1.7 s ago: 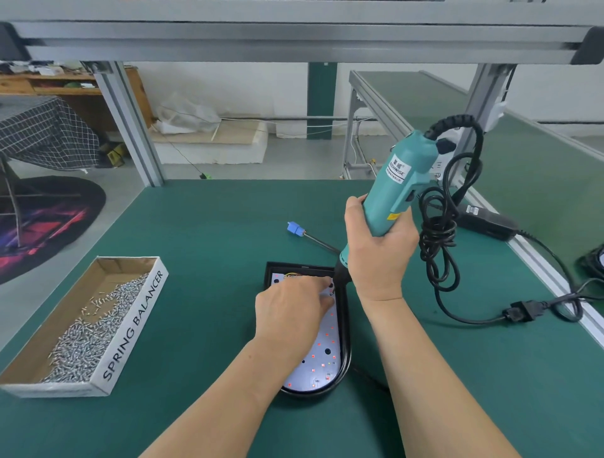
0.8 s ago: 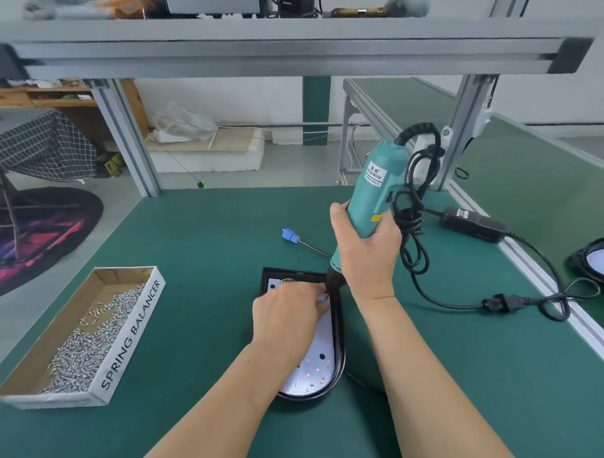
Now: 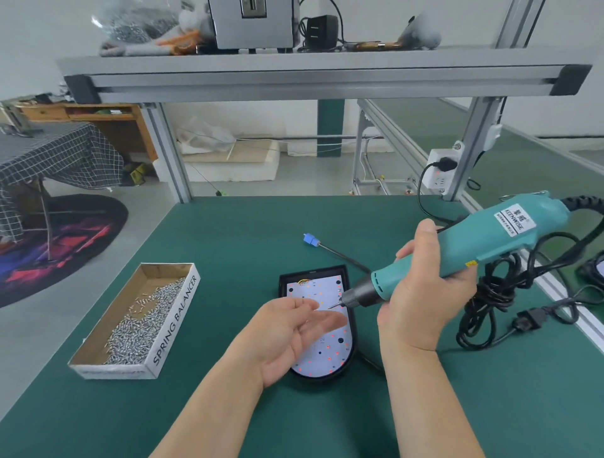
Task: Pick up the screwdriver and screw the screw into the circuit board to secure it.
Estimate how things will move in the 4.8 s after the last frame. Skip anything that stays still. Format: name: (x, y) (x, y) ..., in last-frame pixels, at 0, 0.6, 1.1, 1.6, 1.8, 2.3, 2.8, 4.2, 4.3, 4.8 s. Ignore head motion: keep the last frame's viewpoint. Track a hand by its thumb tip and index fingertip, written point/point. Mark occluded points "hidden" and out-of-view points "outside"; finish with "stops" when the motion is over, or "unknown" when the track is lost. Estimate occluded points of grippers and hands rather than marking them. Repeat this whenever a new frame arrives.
teal electric screwdriver: (464, 246) (466, 254) (474, 253) (468, 255) (472, 252) (416, 250) (389, 256) (454, 263) (450, 260) (457, 244)
small silver screw: hidden (334, 312) (326, 312) (332, 315) (336, 312) (331, 341) (330, 353) hidden hidden hidden
left hand: (313, 310)/(321, 310) (321, 315)/(336, 316) (327, 307)/(333, 323) (334, 313)/(335, 323) (335, 309)/(334, 319) (314, 321)/(277, 328) (327, 322)/(307, 320) (259, 321)/(269, 306) (271, 316)/(281, 308) (310, 305)/(310, 324)
right hand: (427, 223)/(428, 242) (427, 228)/(430, 242) (430, 223)/(433, 239) (427, 228)/(429, 243) (435, 227)/(439, 244) (379, 238)/(383, 249) (355, 250)/(360, 261) (424, 237)/(428, 255) (420, 234)/(423, 253) (422, 214)/(423, 235)

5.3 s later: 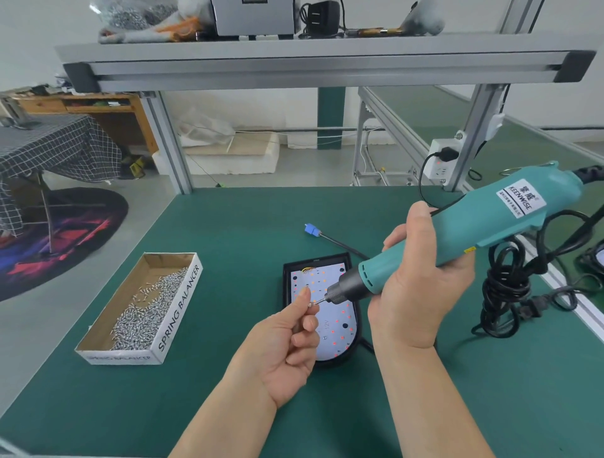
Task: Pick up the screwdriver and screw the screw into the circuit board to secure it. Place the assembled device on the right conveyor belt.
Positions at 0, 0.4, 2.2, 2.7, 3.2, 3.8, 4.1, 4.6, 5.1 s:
teal electric screwdriver: (458, 229) (453, 234) hidden (357, 184) (338, 193) (322, 195) (328, 196) (440, 218) (450, 239)
small silver screw: (312, 304) (316, 304) hidden (302, 270) (297, 275) hidden hidden hidden hidden
left hand: (314, 292)/(317, 312) (316, 294)/(320, 312) (287, 280)/(303, 297) (318, 295)/(304, 299) (317, 293)/(312, 293) (319, 294)/(312, 294) (320, 294)/(311, 294) (316, 296)/(311, 295) (312, 297)/(307, 297)

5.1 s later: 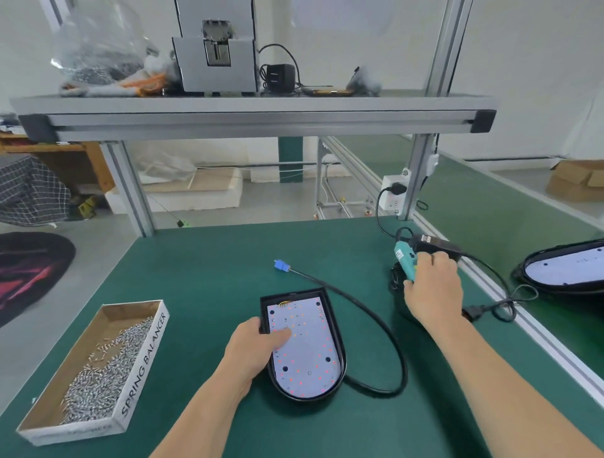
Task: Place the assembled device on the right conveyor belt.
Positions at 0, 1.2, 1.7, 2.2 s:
teal electric screwdriver: (409, 264) hidden (407, 291) (407, 291)
black lamp housing with LED circuit board: (304, 344) (413, 300) hidden hidden
left hand: (287, 334)/(282, 334) (303, 322)/(314, 328) unknown
right hand: (406, 282)/(420, 265) (422, 313)/(412, 288) unknown

